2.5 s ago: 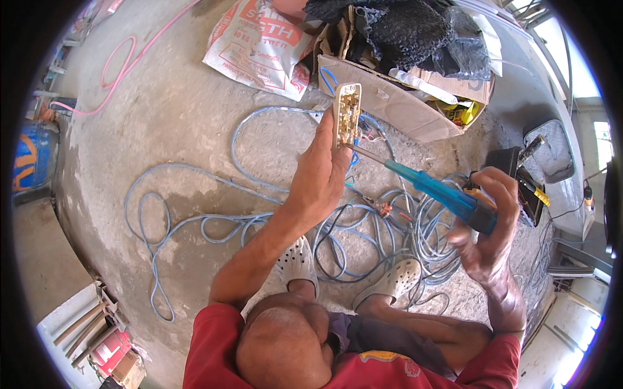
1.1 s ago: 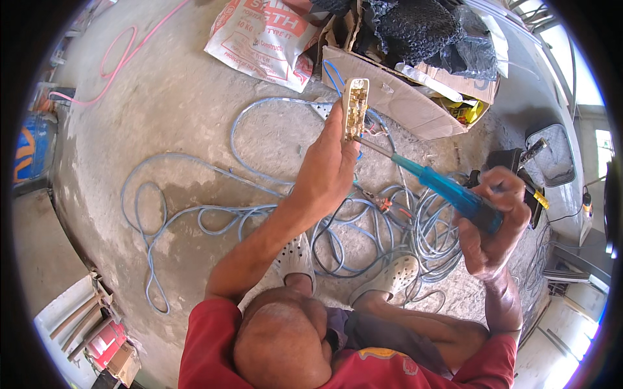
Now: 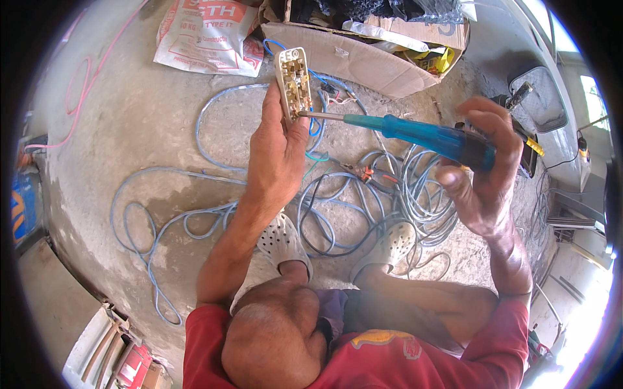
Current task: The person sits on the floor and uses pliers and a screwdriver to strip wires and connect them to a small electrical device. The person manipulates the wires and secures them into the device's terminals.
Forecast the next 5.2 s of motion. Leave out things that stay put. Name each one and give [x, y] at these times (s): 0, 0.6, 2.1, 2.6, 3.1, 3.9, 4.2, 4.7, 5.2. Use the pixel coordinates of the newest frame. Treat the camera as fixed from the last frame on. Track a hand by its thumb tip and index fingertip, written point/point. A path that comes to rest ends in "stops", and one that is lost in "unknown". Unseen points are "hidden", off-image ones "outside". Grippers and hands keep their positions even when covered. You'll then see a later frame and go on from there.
white power socket with brass terminals: [294, 84] [284, 86] [163, 106] [147, 189] [157, 180] [155, 196] [152, 196] [143, 200] [139, 206]
blue-handled screwdriver: [409, 130] [385, 142] [257, 115] [150, 224] [150, 223] [153, 209] [168, 191] [163, 178] [164, 175]
short green wire: [315, 161] [304, 154] hidden [212, 187] [225, 183] hidden hidden hidden hidden
short bright blue wire: [319, 122] [302, 74] hidden hidden hidden hidden hidden hidden hidden
left hand: [304, 117]/[281, 79] [297, 118]/[271, 81] [195, 147]/[145, 127] [177, 193]/[143, 200] [185, 187]/[151, 189] [182, 203]/[152, 207] [180, 207]/[149, 211] [170, 210]/[140, 211] [169, 216]/[137, 215]
right hand: [434, 176]/[470, 122] [416, 177]/[434, 146] [309, 125]/[292, 103] [179, 186]/[129, 204] [158, 192]/[128, 197] [168, 189]/[136, 187] [193, 173]/[165, 160] [177, 160]/[166, 144] [180, 158]/[169, 132]

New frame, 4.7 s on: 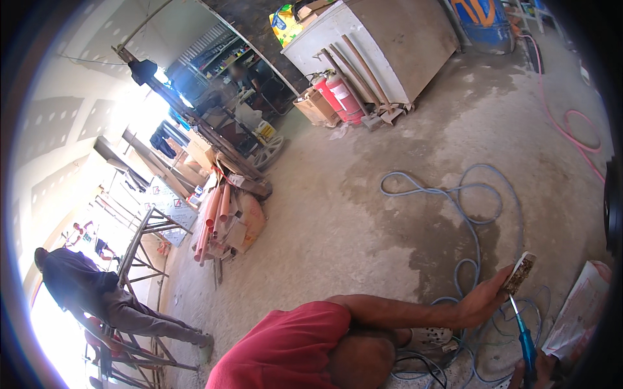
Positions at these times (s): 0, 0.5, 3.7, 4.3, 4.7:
white power socket with brass terminals: [519, 273] [518, 272] hidden [544, 288] [547, 302]
blue-handled screwdriver: [526, 340] [526, 343] hidden [519, 382] outside
left hand: [502, 295]/[513, 264] [501, 297]/[513, 264] [514, 312]/[537, 272] [517, 321]/[551, 289] [521, 333]/[554, 302]

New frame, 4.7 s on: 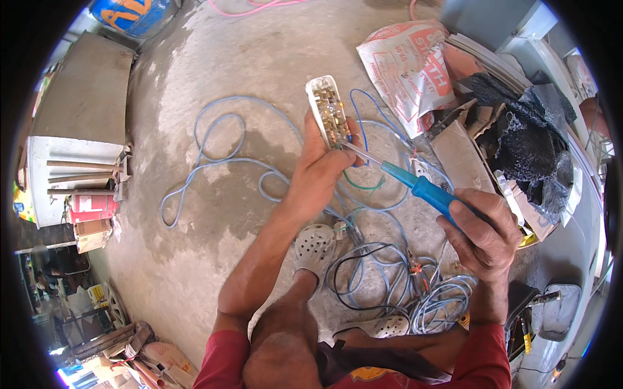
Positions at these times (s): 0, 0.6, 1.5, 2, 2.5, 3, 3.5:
white power socket with brass terminals: [328, 112] [433, 126] [365, 82] [358, 108] [384, 144] [390, 157] [398, 160]
blue-handled screwdriver: [423, 189] [491, 220] [461, 212] [417, 241] hidden hidden hidden
short green wire: [370, 187] [378, 181] [390, 174] [369, 184] [382, 206] [384, 218] [405, 238]
short bright blue wire: [359, 122] [437, 154] [405, 112] [414, 140] [428, 162] [434, 172] [452, 171]
left hand: [347, 159]/[337, 102] [426, 170]/[437, 109] [364, 108]/[373, 70] [361, 139]/[375, 92] [380, 179]/[393, 129] [383, 191]/[399, 143] [397, 194]/[412, 148]
right hand: [441, 222]/[453, 205] [499, 254]/[515, 237] [458, 229]/[464, 219] [358, 197]/[369, 177] [392, 215]/[387, 208] [396, 220]/[394, 217] [415, 217]/[416, 214]

